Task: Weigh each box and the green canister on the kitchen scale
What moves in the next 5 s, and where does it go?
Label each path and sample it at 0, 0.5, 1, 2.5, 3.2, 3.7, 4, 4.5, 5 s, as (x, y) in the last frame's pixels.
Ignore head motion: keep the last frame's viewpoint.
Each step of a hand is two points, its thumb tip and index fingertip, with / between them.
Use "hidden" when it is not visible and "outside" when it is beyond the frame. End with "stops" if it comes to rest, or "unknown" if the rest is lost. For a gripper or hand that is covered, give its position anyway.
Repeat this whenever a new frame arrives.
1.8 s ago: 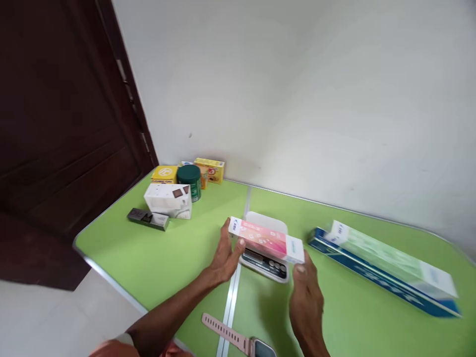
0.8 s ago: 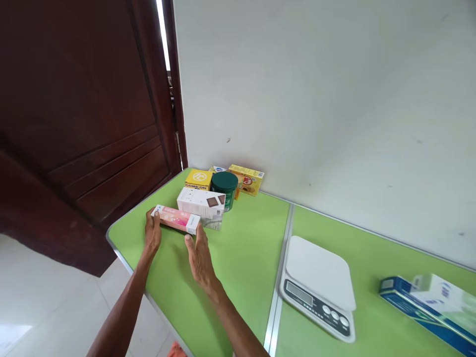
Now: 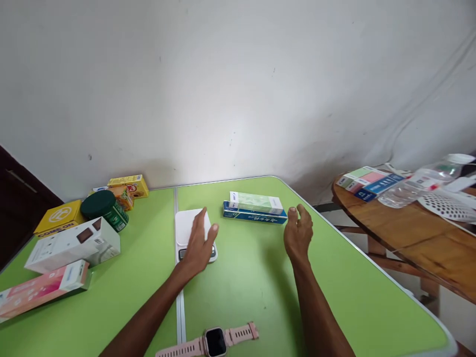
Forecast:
light green toothpaste box: (256, 202) (254, 203) (195, 217) (196, 223) (42, 293) (35, 289) stops
left hand: (214, 224)/(205, 208) (243, 196)/(228, 191) (176, 216)/(168, 210) (173, 235)/(165, 222) outside outside outside (140, 283)/(118, 258) (235, 200)/(213, 197)
right hand: (293, 206)/(293, 203) (278, 202)/(277, 200) (218, 216)/(221, 207) (217, 228)/(216, 215) (67, 309)/(96, 260) (34, 305)/(79, 260) (33, 307)/(76, 263) (209, 240)/(207, 226) (298, 214)/(299, 210)

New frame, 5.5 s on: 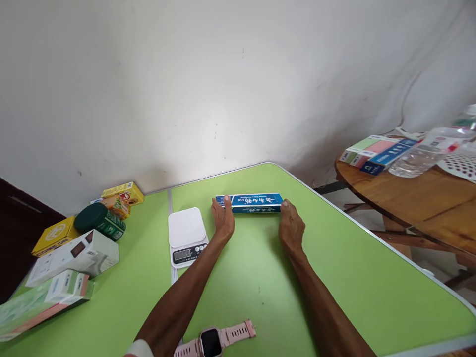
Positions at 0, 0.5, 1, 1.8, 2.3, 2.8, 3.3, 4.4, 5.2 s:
blue toothpaste box: (251, 203) (186, 215) (182, 225) (182, 225) (180, 230) (48, 294) (23, 304) (27, 301) (27, 301)
white box with brown squares: (74, 258) (74, 258) (74, 258) (74, 258) (74, 258) (74, 258) (74, 258) (82, 258) (159, 218)
left hand: (225, 195)/(213, 196) (146, 227)/(144, 219) (136, 237)/(142, 230) (134, 238)/(140, 231) (145, 242)/(144, 230) outside outside (59, 245)/(54, 266) (135, 206)/(138, 206)
right hand: (286, 202)/(282, 199) (216, 220)/(217, 205) (219, 220)/(215, 213) (224, 217)/(224, 214) (200, 227)/(208, 215) (78, 300)/(106, 255) (29, 323)/(64, 272) (97, 263)/(102, 238) (172, 220)/(179, 200)

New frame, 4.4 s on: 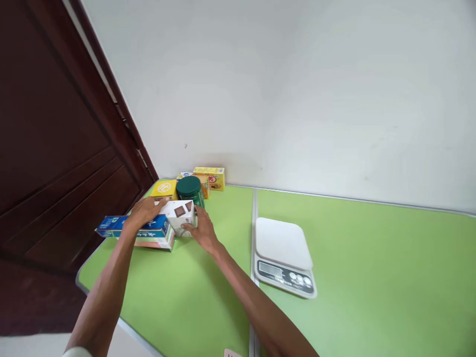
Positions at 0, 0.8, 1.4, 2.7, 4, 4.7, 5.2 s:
white box with brown squares: (176, 215) (269, 218) (287, 226) (298, 231) (374, 190) (367, 192) (367, 192)
left hand: (168, 198)/(158, 211) (258, 197)/(245, 195) (247, 205)/(241, 198) (268, 234)/(251, 212) (386, 211)/(340, 179) (164, 268)/(134, 249) (102, 230)/(104, 227)
right hand: (184, 225)/(190, 206) (292, 231)/(302, 210) (351, 237)/(338, 220) (309, 260)/(328, 236) (413, 194)/(414, 193) (233, 253)/(237, 228) (142, 257)/(167, 225)

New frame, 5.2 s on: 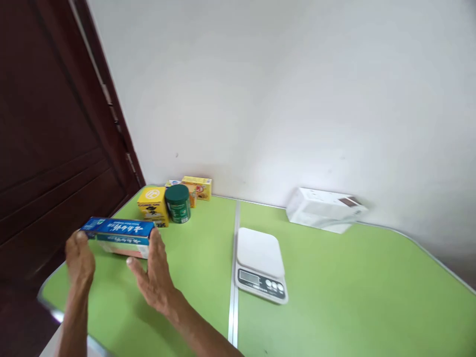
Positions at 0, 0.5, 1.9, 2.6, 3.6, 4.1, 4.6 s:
blue toothpaste box: (118, 231) (152, 214) (258, 245) (278, 247) (330, 232) (345, 237) (341, 238)
left hand: (82, 233)/(83, 230) (112, 229)/(114, 216) (202, 236)/(204, 232) (250, 251)/(235, 227) unknown
right hand: (125, 262)/(154, 231) (180, 241)/(204, 212) (321, 270)/(309, 261) (331, 273)/(323, 255) (362, 246)/(385, 242) unknown

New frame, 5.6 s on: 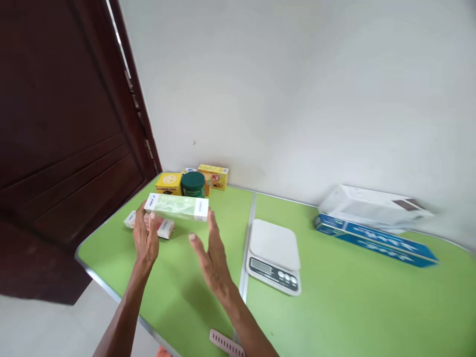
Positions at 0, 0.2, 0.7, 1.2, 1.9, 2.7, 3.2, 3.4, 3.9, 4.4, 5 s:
pink toothpaste box: (152, 224) (152, 224) (152, 224) (152, 224) (152, 224) (152, 224) (152, 224) (152, 224) (154, 229) (165, 220) (276, 237)
light green toothpaste box: (176, 206) (237, 214) (275, 235) (272, 237) (272, 237) (385, 233) (370, 229) stops
left hand: (153, 214)/(150, 203) (211, 226)/(203, 209) (250, 237)/(243, 224) (235, 228)/(233, 222) (246, 239)/(239, 222) (382, 239)/(343, 212) (382, 244)/(342, 215) (324, 254)/(292, 217) (139, 214)/(126, 211) (141, 218)/(142, 214) (254, 238)/(242, 220)
right hand: (192, 235)/(212, 210) (259, 237)/(275, 218) (307, 256)/(309, 243) (334, 260)/(319, 254) (321, 262)/(314, 248) (474, 252)/(448, 245) (453, 243)/(444, 243) unknown

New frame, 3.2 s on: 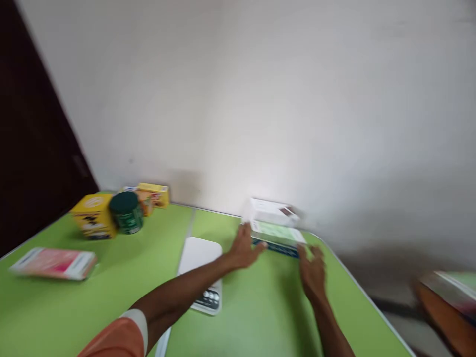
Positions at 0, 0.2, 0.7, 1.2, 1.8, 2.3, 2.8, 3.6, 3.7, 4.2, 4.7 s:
pink toothpaste box: (54, 264) (54, 264) (67, 264) (79, 251) (200, 252) (202, 253) (202, 253) (257, 234) (276, 229) (282, 222) (264, 226)
left hand: (271, 246)/(252, 224) (227, 264)/(213, 231) (42, 248)/(26, 246) (39, 254)/(49, 247) (178, 257)/(173, 239) (166, 242)/(169, 234) (165, 241)/(168, 233) (237, 240)/(226, 221) (256, 232)/(241, 213) (272, 226)/(255, 210) (171, 273)/(170, 251)

